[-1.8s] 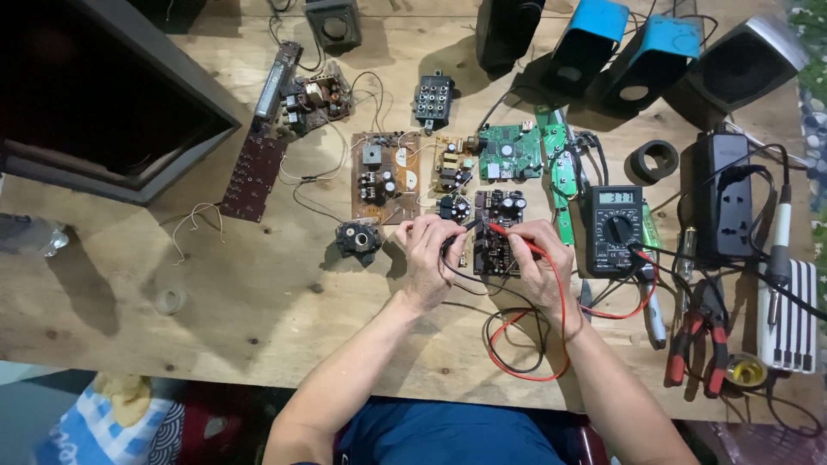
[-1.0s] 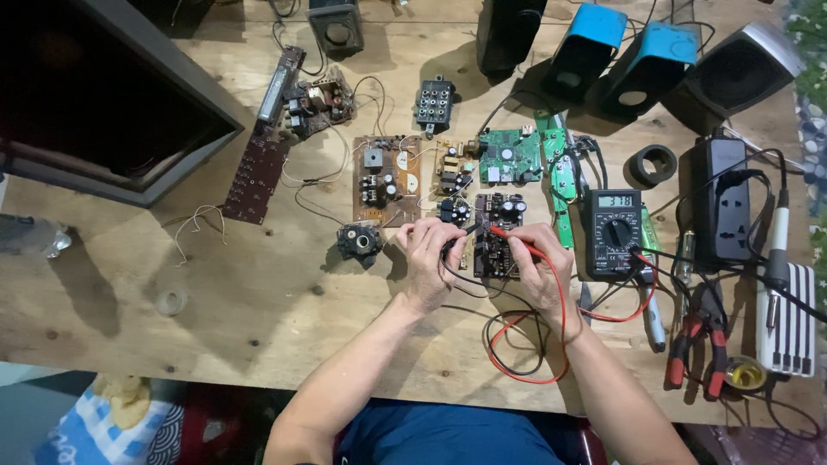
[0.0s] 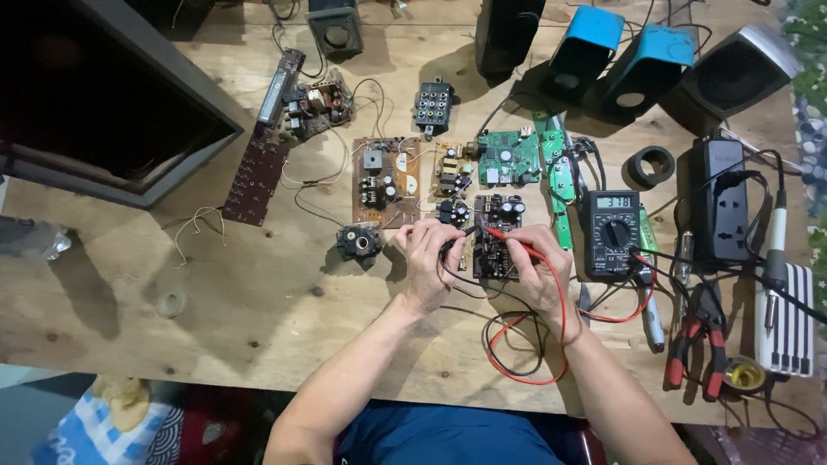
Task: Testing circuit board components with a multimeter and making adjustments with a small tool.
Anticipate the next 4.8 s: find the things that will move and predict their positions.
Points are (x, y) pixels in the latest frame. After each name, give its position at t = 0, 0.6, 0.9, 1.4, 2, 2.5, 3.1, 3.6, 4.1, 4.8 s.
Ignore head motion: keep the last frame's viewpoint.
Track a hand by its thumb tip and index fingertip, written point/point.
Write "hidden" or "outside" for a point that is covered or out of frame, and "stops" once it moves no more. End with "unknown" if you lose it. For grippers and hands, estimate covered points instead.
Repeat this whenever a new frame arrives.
red multimeter probe: (514, 242) (530, 231) (543, 189) (523, 182) (515, 176) (519, 177) (534, 173) stops
black multimeter probe: (459, 238) (442, 241) (458, 190) (461, 176) stops
left hand: (464, 238)/(462, 239) (455, 237)/(453, 237) (472, 186)/(469, 187) (472, 173)/(471, 174) stops
right hand: (511, 239)/(507, 236) (534, 230)/(527, 229) (538, 185)/(537, 182) (516, 184)/(516, 175) (510, 182)/(509, 168) (516, 180)/(513, 170) (530, 172)/(526, 166) stops

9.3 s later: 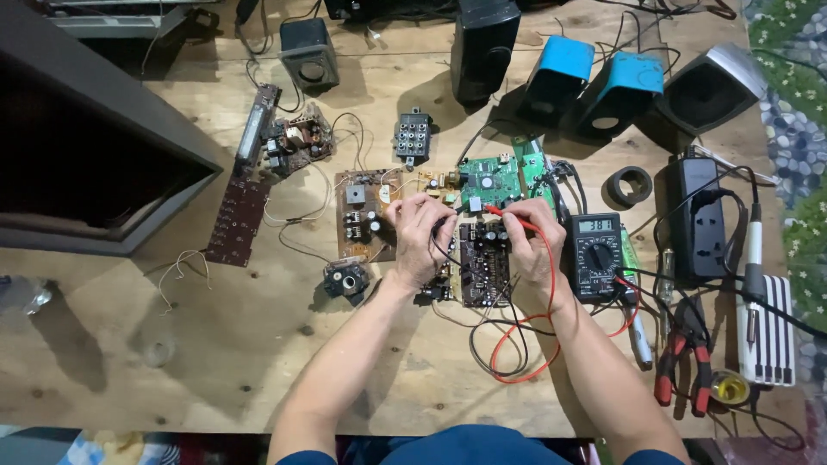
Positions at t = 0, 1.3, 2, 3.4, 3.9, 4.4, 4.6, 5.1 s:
red multimeter probe: (509, 217) (565, 290) (540, 272) (563, 281) stops
black multimeter probe: (442, 221) (548, 309) (529, 278) (554, 300) (552, 311) stops
small clear-handled tester screwdriver: (665, 282) (665, 282) (665, 282) (672, 272) (678, 270) (509, 205) (450, 197) (436, 192)
left hand: (456, 215)/(454, 217) (542, 347)/(563, 310) (563, 329)/(543, 287) (565, 381)/(559, 354) (573, 389)/(567, 371) (356, 226)/(337, 212) (351, 223)/(324, 192) (356, 215)/(344, 185)
right hand: (506, 213)/(504, 213) (572, 329)/(569, 295) (668, 291)/(678, 278) (668, 298)/(680, 266) (650, 255)/(668, 276) (501, 202)/(497, 194) (444, 208)/(453, 190) (437, 207)/(436, 193)

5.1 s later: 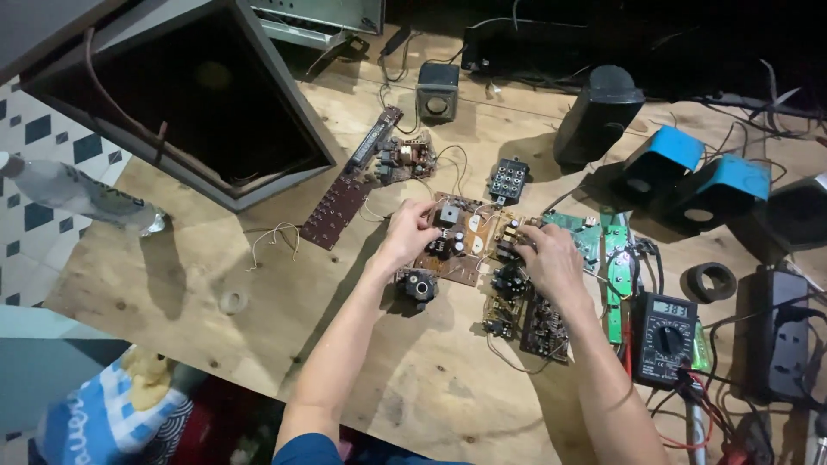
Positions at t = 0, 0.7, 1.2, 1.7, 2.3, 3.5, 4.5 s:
small clear-handled tester screwdriver: (519, 235) (620, 241) (601, 261) (619, 263) (620, 260) (619, 255) (556, 200)
left hand: (438, 236)/(435, 206) (531, 320)/(535, 291) (529, 328)/(543, 309) (514, 289)/(517, 268) (518, 274)/(511, 258) (517, 262)/(514, 233) (518, 221)/(510, 198)
right hand: (518, 249)/(519, 236) (597, 234)/(602, 231) (586, 258)/(584, 253) (597, 257)/(596, 254) (602, 254)/(602, 251) (604, 248)/(603, 247) (549, 204)/(550, 196)

